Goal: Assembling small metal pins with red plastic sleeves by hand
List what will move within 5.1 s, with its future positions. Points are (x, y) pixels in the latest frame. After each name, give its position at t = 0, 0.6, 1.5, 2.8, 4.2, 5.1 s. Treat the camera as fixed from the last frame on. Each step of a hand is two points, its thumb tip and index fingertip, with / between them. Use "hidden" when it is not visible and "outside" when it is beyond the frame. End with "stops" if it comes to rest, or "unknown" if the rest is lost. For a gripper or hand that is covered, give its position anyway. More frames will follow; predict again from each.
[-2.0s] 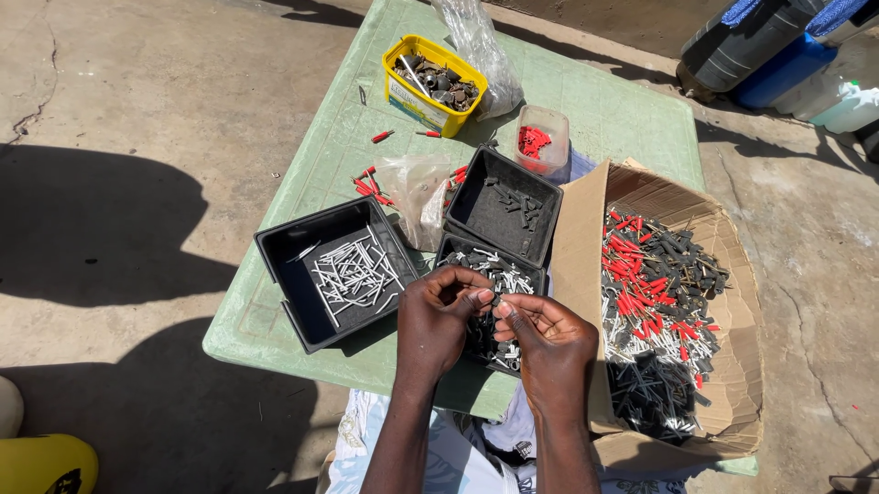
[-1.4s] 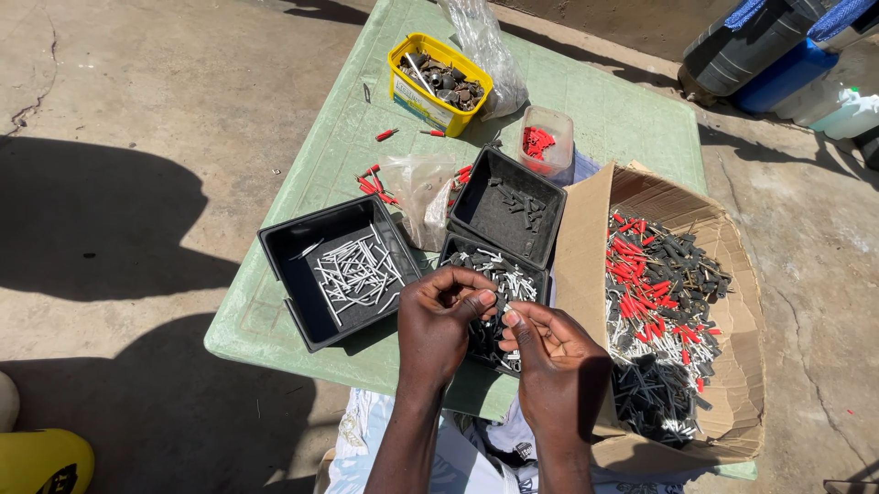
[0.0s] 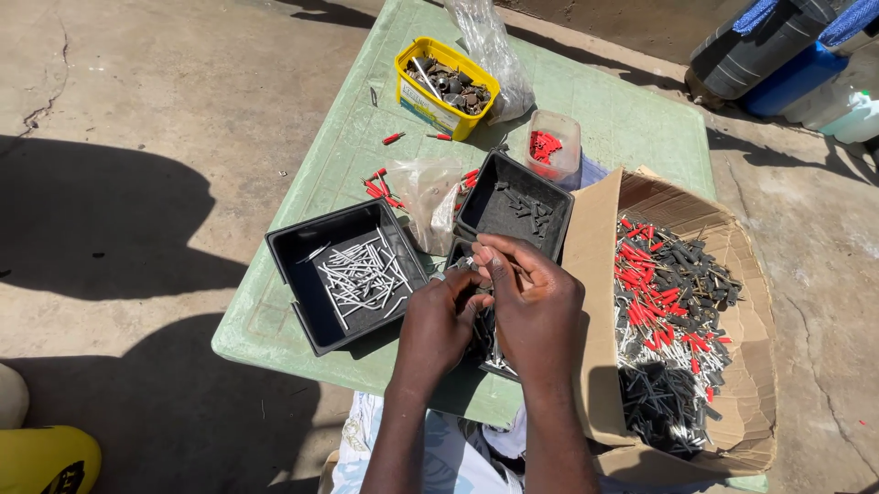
white sleeved pins: hidden hidden (516, 299) (494, 287) (489, 297) hidden
left hand: (489, 297)/(487, 283) (483, 275)/(486, 263) (513, 287)/(512, 271) (498, 287)/(500, 286) (475, 269)/(478, 284) (322, 253)/(337, 238)
right hand: (476, 250)/(472, 236) (542, 254)/(558, 228) (523, 299)/(524, 293) outside/(659, 451) (545, 333)/(543, 319) (536, 325)/(530, 321)

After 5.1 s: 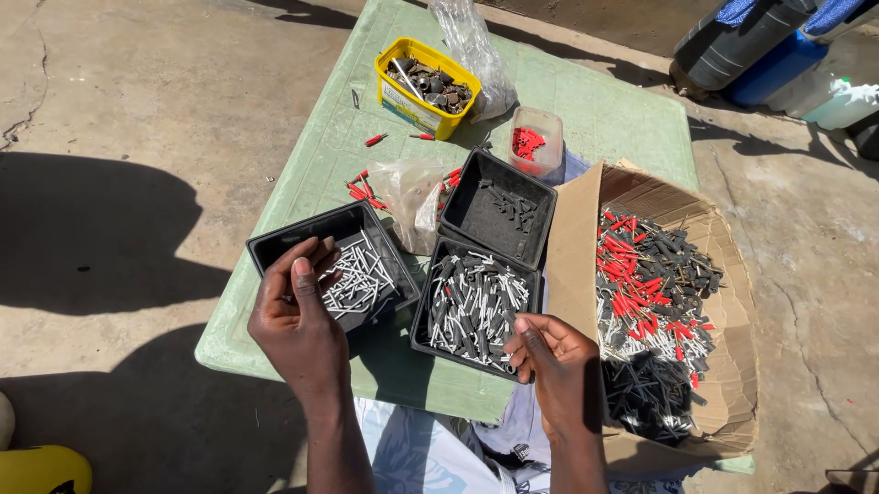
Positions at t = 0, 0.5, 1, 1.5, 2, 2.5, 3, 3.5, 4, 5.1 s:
small black plastic sleeve: hidden hidden hidden hidden hidden (502, 313) (538, 315) (541, 311) (530, 246) hidden
left hand: (298, 260)/(314, 244) (373, 256)/(388, 245) (430, 260)/(447, 250) (429, 261)/(449, 252) (496, 292)/(499, 291) (495, 297)/(502, 299) (455, 278)/(458, 284) (459, 280)/(461, 278) (463, 285)/(466, 280) (446, 271)/(448, 263)
right hand: (519, 323)/(513, 318) (561, 284)/(557, 268) (502, 302)/(510, 311) (503, 304)/(508, 311) (499, 317)/(499, 316) (510, 317)/(515, 309) (543, 324)/(551, 319) (548, 324)/(547, 306) (534, 261)/(547, 243) (491, 332)/(502, 317)

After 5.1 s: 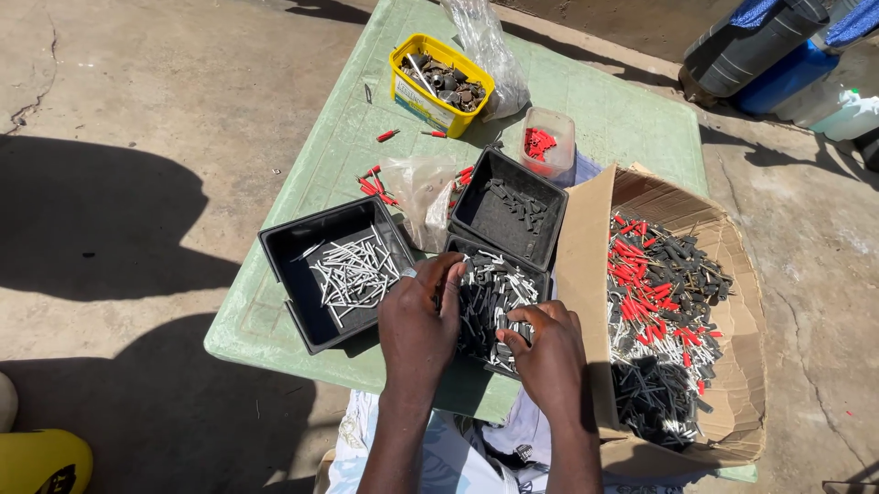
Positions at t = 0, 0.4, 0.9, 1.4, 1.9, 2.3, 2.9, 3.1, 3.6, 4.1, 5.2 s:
small black connector with white wires: hidden hidden (518, 306) (528, 306) (521, 310) (521, 314) (526, 315) (521, 320) (522, 325) (562, 315) hidden
left hand: (459, 269)/(460, 260) (485, 287)/(484, 271) (513, 294)/(516, 298) (524, 295)/(524, 298) (517, 292)/(517, 299) (518, 296)/(517, 302) (523, 310)/(522, 307) (519, 310)/(516, 308) (517, 315)/(516, 314) (496, 286)/(503, 288) (480, 276)/(485, 272)
right hand: (498, 331)/(509, 317) (507, 320)/(512, 318) (524, 310)/(528, 301) (535, 309)/(540, 298) (530, 318)/(534, 303) (531, 318)/(532, 311) (530, 318)/(533, 313) (525, 321)/(529, 319) (530, 329)/(531, 327) (579, 321)/(583, 320) (534, 262)/(545, 239)

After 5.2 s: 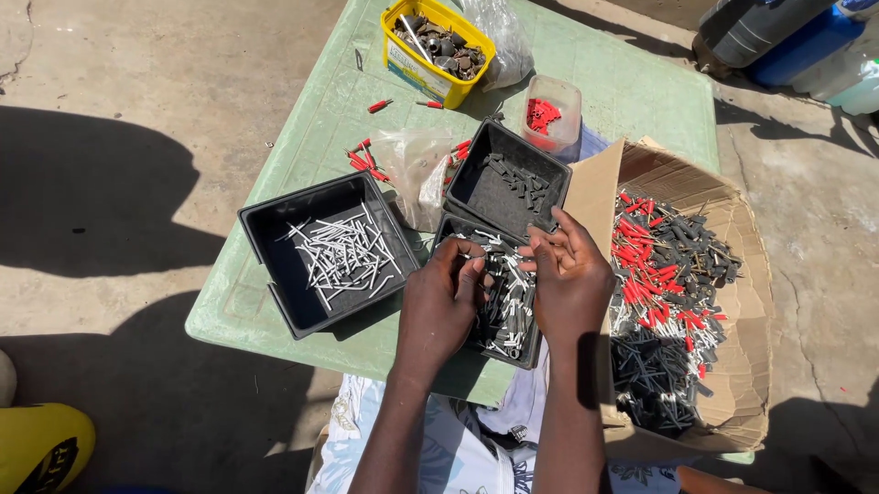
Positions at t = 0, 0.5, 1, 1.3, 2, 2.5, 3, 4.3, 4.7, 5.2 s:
left hand: (475, 258)/(481, 254) (459, 248)/(467, 252) (451, 246)/(463, 251) (458, 250)/(466, 256) (505, 284)/(508, 281) (501, 293)/(504, 290) (486, 286)/(491, 288) (440, 241)/(438, 232) (457, 246)/(460, 237) (493, 269)/(505, 263)
right hand: (534, 243)/(546, 218) (493, 282)/(500, 272) (495, 286)/(502, 287) (508, 285)/(511, 284) (513, 291)/(515, 284) (509, 306)/(515, 290) (535, 306)/(540, 302) (519, 275)/(517, 269) (486, 270)/(494, 279) (507, 282)/(503, 283)

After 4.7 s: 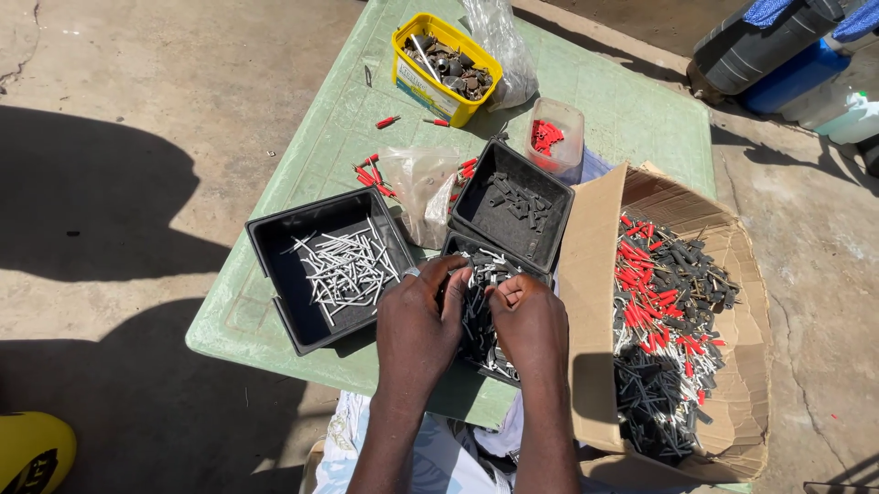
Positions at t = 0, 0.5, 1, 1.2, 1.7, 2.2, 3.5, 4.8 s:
small black connector with white wires: hidden (506, 299) (514, 313) (555, 320) (417, 253) hidden hidden hidden
left hand: (466, 268)/(467, 258) (499, 291)/(511, 285) (512, 312)/(516, 311) (441, 280)/(442, 279) (488, 304)/(490, 305) (491, 304)/(496, 300) (450, 268)/(459, 271) (533, 316)/(538, 299)
right hand: (490, 290)/(497, 300) (512, 305)/(507, 305) (517, 315)/(522, 310) (569, 325)/(572, 324) (450, 254)/(459, 234) (499, 327)/(497, 311) (516, 328)/(509, 310) (551, 304)/(547, 293)

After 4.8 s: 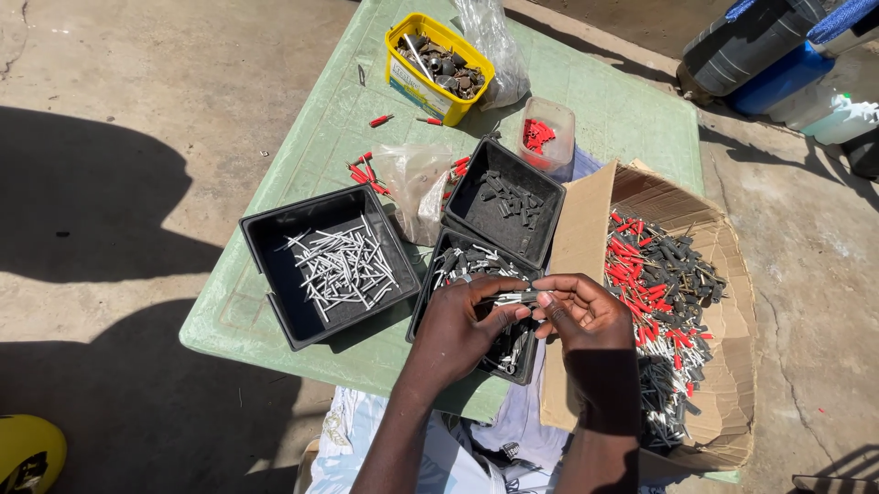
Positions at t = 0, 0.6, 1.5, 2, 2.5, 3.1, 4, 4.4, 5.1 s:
white sleeved pins: (510, 298) (500, 303) (500, 316) (476, 289) (468, 293) (508, 304) (440, 229) hidden hidden
small black plastic sleeve: (530, 296) (527, 300) (539, 323) (649, 319) (554, 285) hidden hidden hidden hidden
left hand: (523, 306)/(528, 291) (520, 303)/(521, 299) (529, 327)/(531, 318) (481, 301)/(478, 293) (490, 297)/(492, 293) (505, 308)/(507, 302) (357, 248)/(352, 219) (362, 249)/(347, 228) (489, 282)/(481, 265)
right hand: (541, 295)/(537, 285) (536, 296)/(530, 298) (543, 325)/(542, 309) (652, 330)/(653, 318) (553, 284)/(556, 274) (512, 312)/(514, 299) (447, 240)/(455, 231) (465, 274)/(462, 256) (511, 295)/(514, 282)

